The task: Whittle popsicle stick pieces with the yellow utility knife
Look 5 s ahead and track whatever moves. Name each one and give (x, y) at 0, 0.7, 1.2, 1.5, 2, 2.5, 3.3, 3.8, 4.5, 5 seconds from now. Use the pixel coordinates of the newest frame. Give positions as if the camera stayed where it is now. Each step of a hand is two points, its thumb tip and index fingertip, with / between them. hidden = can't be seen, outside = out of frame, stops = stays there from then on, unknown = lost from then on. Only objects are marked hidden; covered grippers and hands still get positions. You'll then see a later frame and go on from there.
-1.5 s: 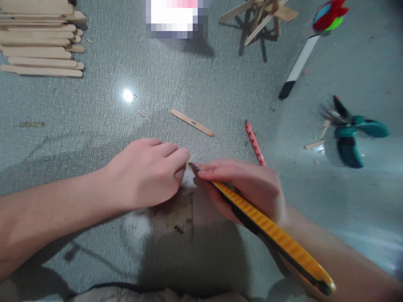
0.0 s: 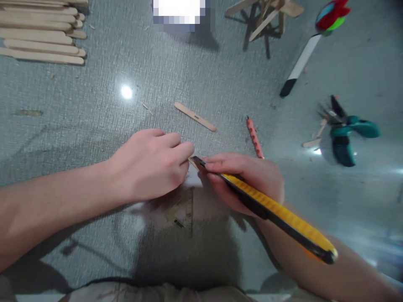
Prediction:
yellow utility knife: (266, 208) (268, 224) (263, 212) (263, 211) (266, 208) (264, 209) (262, 220) (265, 217) (265, 208) (273, 224)

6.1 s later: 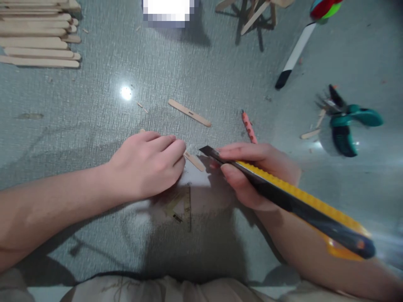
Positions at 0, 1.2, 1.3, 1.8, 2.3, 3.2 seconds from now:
yellow utility knife: (283, 196) (285, 201) (286, 200) (300, 196) (280, 207) (252, 216)
pencil-marked popsicle stick: (190, 157) (196, 156) (195, 154) (198, 154) (186, 160) (183, 163)
left hand: (179, 154)/(174, 156) (183, 164)/(183, 163) (182, 163)/(176, 166) (188, 161)/(203, 147) (174, 166)/(201, 154) (179, 173)/(197, 154)
right hand: (222, 168)/(220, 160) (221, 164)/(214, 157) (221, 166)/(215, 154) (228, 169)/(220, 163) (211, 175)/(201, 173) (203, 179)/(192, 175)

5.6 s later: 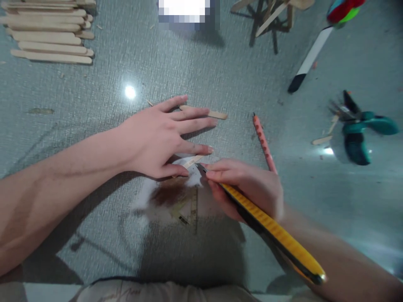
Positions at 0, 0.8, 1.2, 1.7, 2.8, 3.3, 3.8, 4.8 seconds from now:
left hand: (187, 172)/(208, 152) (188, 172)/(209, 152) (190, 172)/(208, 153) (188, 173)/(208, 153) (188, 174)/(208, 153) (186, 173)/(208, 152) (188, 177)/(213, 152) (188, 179)/(217, 154)
right hand: (209, 184)/(206, 184) (209, 187)/(203, 184) (212, 182)/(203, 180) (210, 179)/(202, 180) (207, 185)/(202, 187) (208, 180)/(202, 181) (206, 182)/(200, 180) (211, 180)/(214, 186)

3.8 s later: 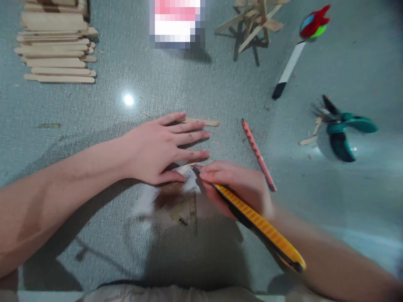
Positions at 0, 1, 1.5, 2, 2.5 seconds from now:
yellow utility knife: (253, 220) (257, 219) (258, 222) (265, 223) (273, 224)
right hand: (204, 184)/(197, 182) (208, 182)/(211, 188) (207, 182)/(225, 198) unknown

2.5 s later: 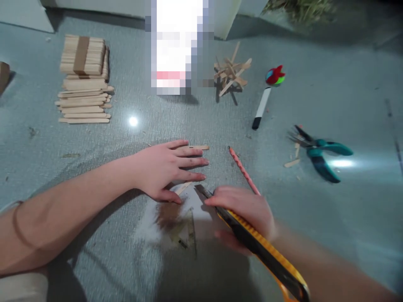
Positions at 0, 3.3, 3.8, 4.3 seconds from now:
yellow utility knife: (258, 245) hidden (240, 243) (239, 241)

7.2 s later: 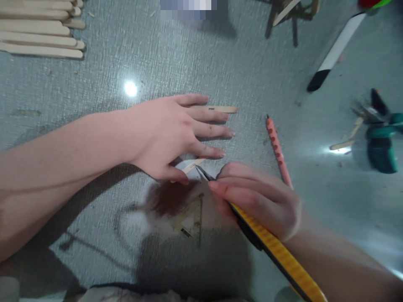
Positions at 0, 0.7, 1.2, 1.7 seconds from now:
right hand: (217, 194)/(212, 207) (218, 193)/(225, 217) (218, 193)/(229, 221) (223, 197)/(213, 209)

